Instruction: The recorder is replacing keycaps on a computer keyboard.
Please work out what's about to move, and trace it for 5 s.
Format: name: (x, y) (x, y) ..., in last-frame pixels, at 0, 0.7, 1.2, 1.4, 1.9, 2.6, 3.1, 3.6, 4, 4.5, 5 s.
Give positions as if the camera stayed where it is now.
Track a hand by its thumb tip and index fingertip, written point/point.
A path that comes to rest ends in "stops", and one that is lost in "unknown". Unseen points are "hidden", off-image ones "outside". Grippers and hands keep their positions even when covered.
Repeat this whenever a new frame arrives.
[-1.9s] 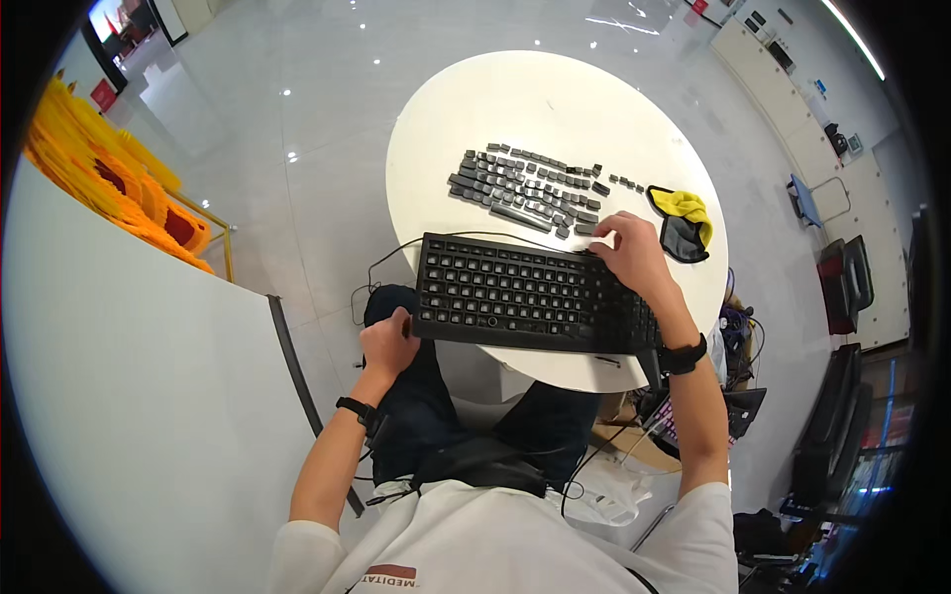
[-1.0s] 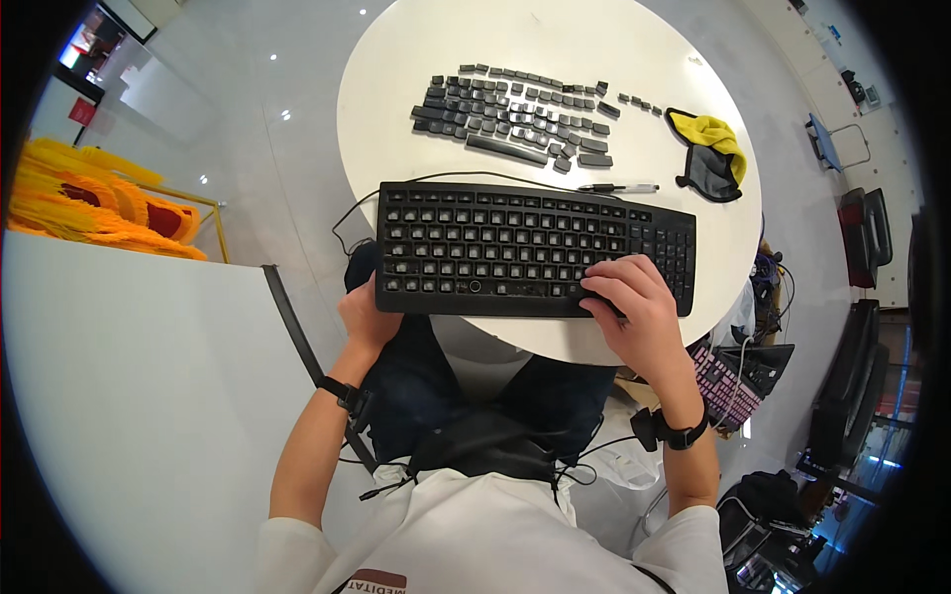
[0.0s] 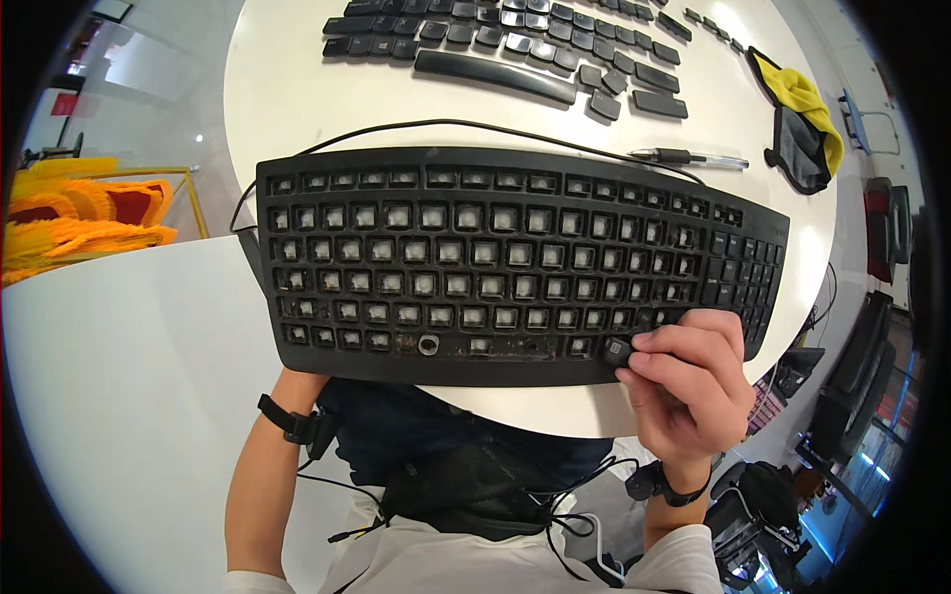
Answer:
black keyboard: (523, 267) (539, 241) (552, 232) (551, 231) (553, 231) (556, 219) (556, 222) (556, 223) (545, 218) (529, 208) (589, 283)
small black keycap: (615, 350) (686, 183) (626, 122) stops
wide black keycap: hidden hidden hidden hidden (654, 339) (689, 140) (658, 133) stops
small metal prying tool: (671, 382) (671, 382) (671, 382) (671, 382) (671, 382) (671, 382) (671, 382) (671, 382) (671, 382) (649, 373) (712, 359)
left hand: (355, 302)/(349, 301) (367, 280)/(349, 266) (376, 277)/(350, 257) (374, 274)/(350, 257) (374, 270)/(355, 242) (377, 269)/(352, 234) (378, 265)/(352, 257) (376, 264)/(353, 254) (372, 261)/(358, 250) (379, 288)/(373, 271) (629, 415)/(659, 379)
right hand: (615, 369)/(637, 356) (695, 205)/(709, 192) (646, 139)/(644, 128) (675, 148)/(675, 131) (652, 349)/(657, 336) (698, 162)/(700, 150) (675, 146)/(666, 132) (728, 187)/(725, 174) (738, 179)/(740, 160) (647, 377)/(660, 366) (698, 358)/(712, 344)

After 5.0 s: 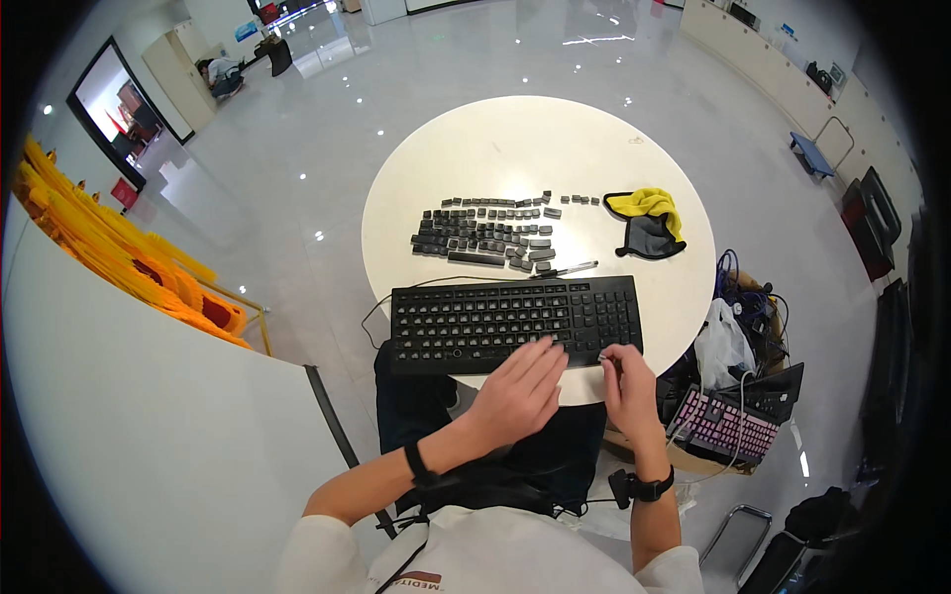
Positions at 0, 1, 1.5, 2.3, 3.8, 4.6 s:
small metal prying tool: (606, 359) hidden hidden (589, 298) (633, 285) (611, 289)
left hand: (559, 393)/(562, 363) (563, 389)/(562, 349) (563, 387)/(564, 343) (584, 359)/(574, 308) (576, 363)/(570, 312) (568, 356)/(565, 320)
right hand: (603, 366)/(606, 353) (580, 362)/(567, 342) (589, 350)/(582, 336) (592, 302)/(589, 293) (631, 283)/(626, 279) (608, 290)/(607, 283)

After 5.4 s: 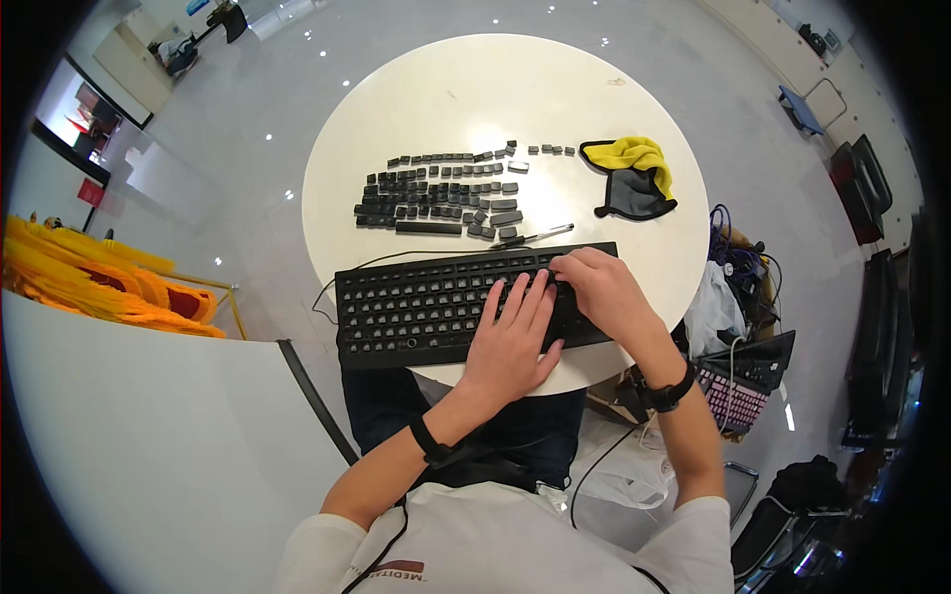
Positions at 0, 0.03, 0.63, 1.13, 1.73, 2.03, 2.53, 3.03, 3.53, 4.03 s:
small metal prying tool: (577, 263) (576, 263) (562, 266) (571, 265) (582, 263) (574, 268) (569, 265) (576, 265) (580, 266) (623, 251)
left hand: (554, 344)/(546, 289) (555, 344)/(546, 288) (562, 344)/(547, 286) (564, 342)/(547, 282) (563, 341)/(548, 280) (575, 338)/(556, 273) (573, 336)/(555, 276) stops
right hand: (567, 279)/(557, 263) (567, 279)/(556, 264) (570, 270)/(564, 261) (566, 276)/(555, 265) (587, 267)/(581, 256) (581, 272)/(574, 259) (580, 271)/(572, 260) (581, 268)/(578, 256) (581, 265)/(579, 256) (615, 252)/(615, 243)

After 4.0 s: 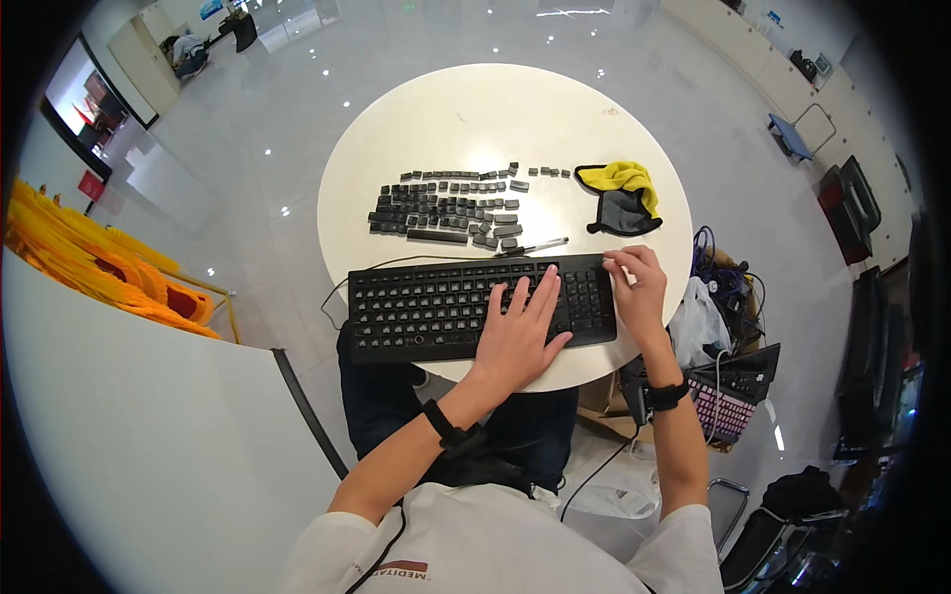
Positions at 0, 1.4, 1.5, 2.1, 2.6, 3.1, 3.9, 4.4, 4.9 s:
small black keycap: hidden (544, 277) (545, 279) (561, 192) (556, 193) (547, 187) stops
small black keycap: hidden hidden hidden hidden hidden hidden (568, 220) (563, 190) (561, 187)
left hand: (566, 334)/(552, 279) (543, 322)/(535, 289) stops
right hand: (605, 264)/(605, 256) (558, 285)/(547, 272) (557, 284)/(548, 273) (564, 199)/(564, 192) (565, 198)/(562, 192) (566, 228)/(562, 218) (575, 228)/(575, 220) (572, 194)/(571, 189) (570, 192)/(569, 186)

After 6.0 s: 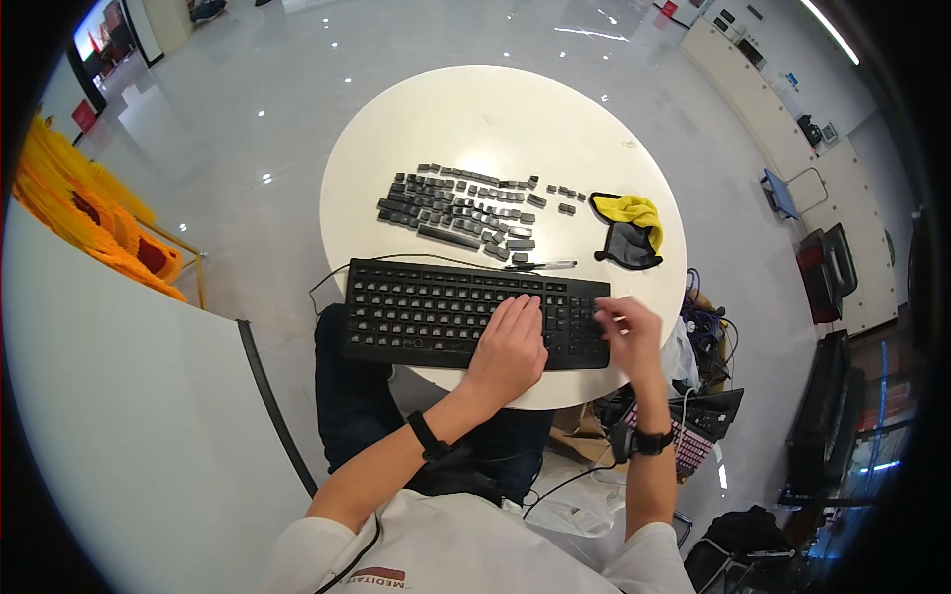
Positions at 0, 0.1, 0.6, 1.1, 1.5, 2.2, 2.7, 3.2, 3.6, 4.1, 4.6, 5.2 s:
small metal prying tool: (600, 310) (577, 322) (567, 319) (560, 318) (564, 320) (619, 305) stops
black keycap: hidden hidden hidden hidden hidden hidden hidden (589, 292) (581, 240) (583, 220) (582, 231) (562, 227)
right hand: (604, 312)/(602, 299) (581, 325)/(581, 311) (574, 326)/(569, 312) (570, 329)/(563, 314) (566, 325)/(567, 312) (624, 310)/(626, 303) (556, 336)/(554, 321) (583, 309)/(586, 292) (583, 248)/(585, 236) (587, 230)/(585, 220) (584, 238)/(586, 229) (571, 233)/(568, 225)

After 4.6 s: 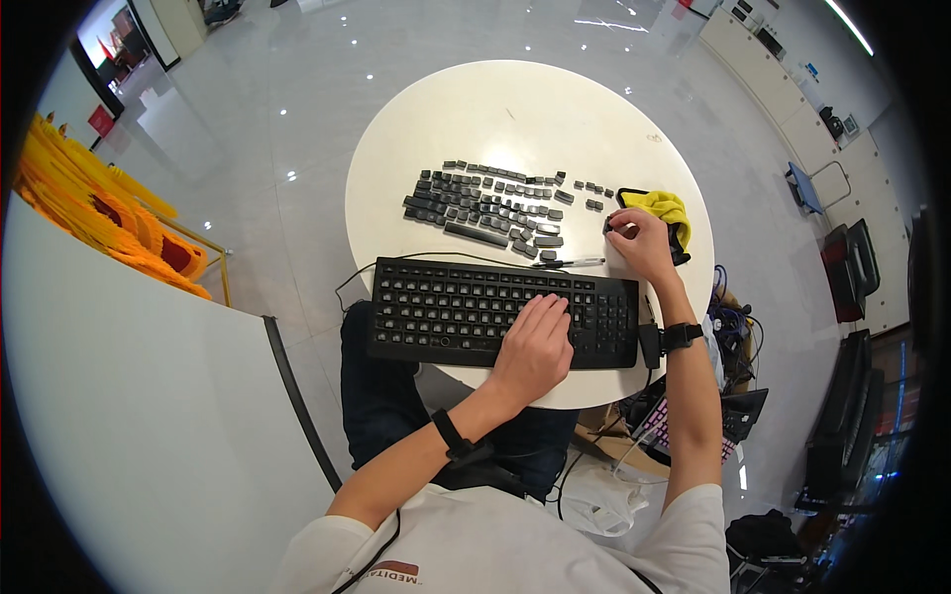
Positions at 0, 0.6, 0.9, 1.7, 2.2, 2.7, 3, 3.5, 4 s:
small metal prying tool: (648, 309) (648, 309) (648, 309) (649, 305) (649, 296) (600, 304) (588, 300) (597, 306) hidden
black keycap: (608, 227) (588, 223) stops
right hand: (610, 234)/(612, 224) (597, 229)/(594, 220) (597, 227)/(594, 217) (649, 316)/(657, 315) (646, 301)/(650, 299) (603, 314)/(602, 303) (600, 314)/(591, 303) (599, 311)/(600, 299) (600, 333)/(598, 319)

